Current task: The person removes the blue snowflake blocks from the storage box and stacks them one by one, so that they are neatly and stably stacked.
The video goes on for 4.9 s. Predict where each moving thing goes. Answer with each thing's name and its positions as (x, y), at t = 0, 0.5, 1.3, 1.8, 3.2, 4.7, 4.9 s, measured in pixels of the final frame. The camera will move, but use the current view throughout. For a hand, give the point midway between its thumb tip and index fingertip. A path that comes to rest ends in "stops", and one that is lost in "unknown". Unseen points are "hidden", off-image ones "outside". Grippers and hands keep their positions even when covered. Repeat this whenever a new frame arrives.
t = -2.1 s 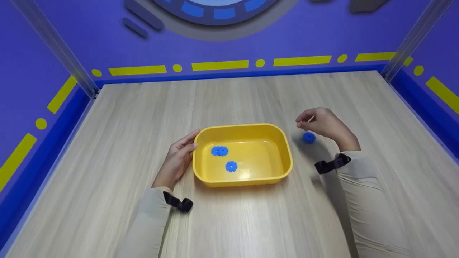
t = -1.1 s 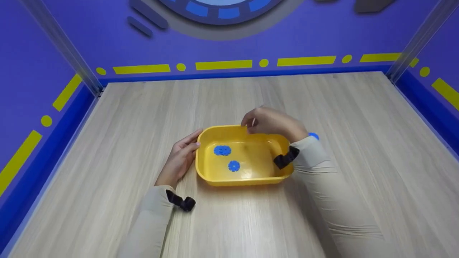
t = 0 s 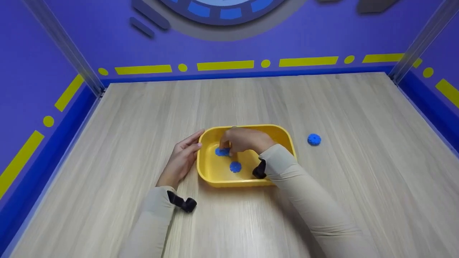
blue snowflake block: (227, 152) (229, 154) (238, 154) (245, 145) (294, 133) (314, 137) (315, 137)
right hand: (229, 157) (232, 160) (238, 154) (245, 145) (297, 133) (319, 135) (320, 136)

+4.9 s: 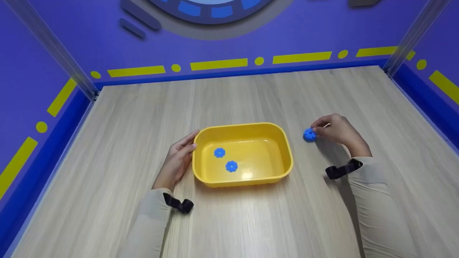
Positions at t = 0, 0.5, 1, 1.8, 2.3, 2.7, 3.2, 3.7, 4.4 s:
right hand: (315, 132) (315, 131) (310, 129) (282, 121) (246, 129) (231, 142) (222, 154) (222, 158) (227, 158)

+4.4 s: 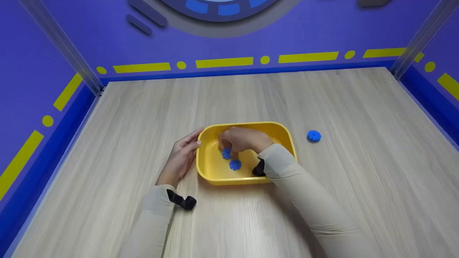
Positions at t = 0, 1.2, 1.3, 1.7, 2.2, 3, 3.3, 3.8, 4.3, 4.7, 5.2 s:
blue snowflake block: (227, 153) (239, 146) (241, 144) (254, 138) (270, 134) (296, 133) (304, 134) (312, 133) stops
right hand: (230, 156) (240, 145) (241, 143) (254, 136) (273, 132) (300, 132) (308, 133) (317, 132) stops

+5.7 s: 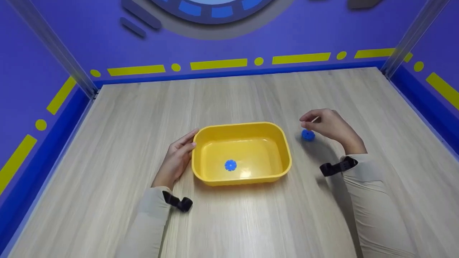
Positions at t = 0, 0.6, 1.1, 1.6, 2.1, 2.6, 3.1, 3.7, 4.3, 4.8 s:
blue snowflake block: (230, 166) (230, 166) (230, 166) (230, 166) (230, 166) (230, 164) (228, 159) (233, 153) (243, 143) (255, 136)
right hand: (303, 126) (278, 122) (251, 138) (235, 155) (233, 167) (235, 165) (232, 159) (235, 152) (244, 143) (257, 136)

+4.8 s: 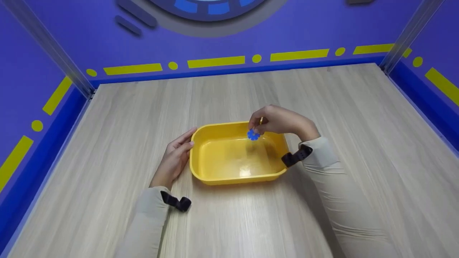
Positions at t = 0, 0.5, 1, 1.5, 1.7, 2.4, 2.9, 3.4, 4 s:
blue snowflake block: (253, 134) (270, 127) (285, 125) (297, 129) (302, 130) (307, 129) stops
right hand: (256, 134) (273, 126) (289, 125) (301, 128) (306, 129) (311, 128) stops

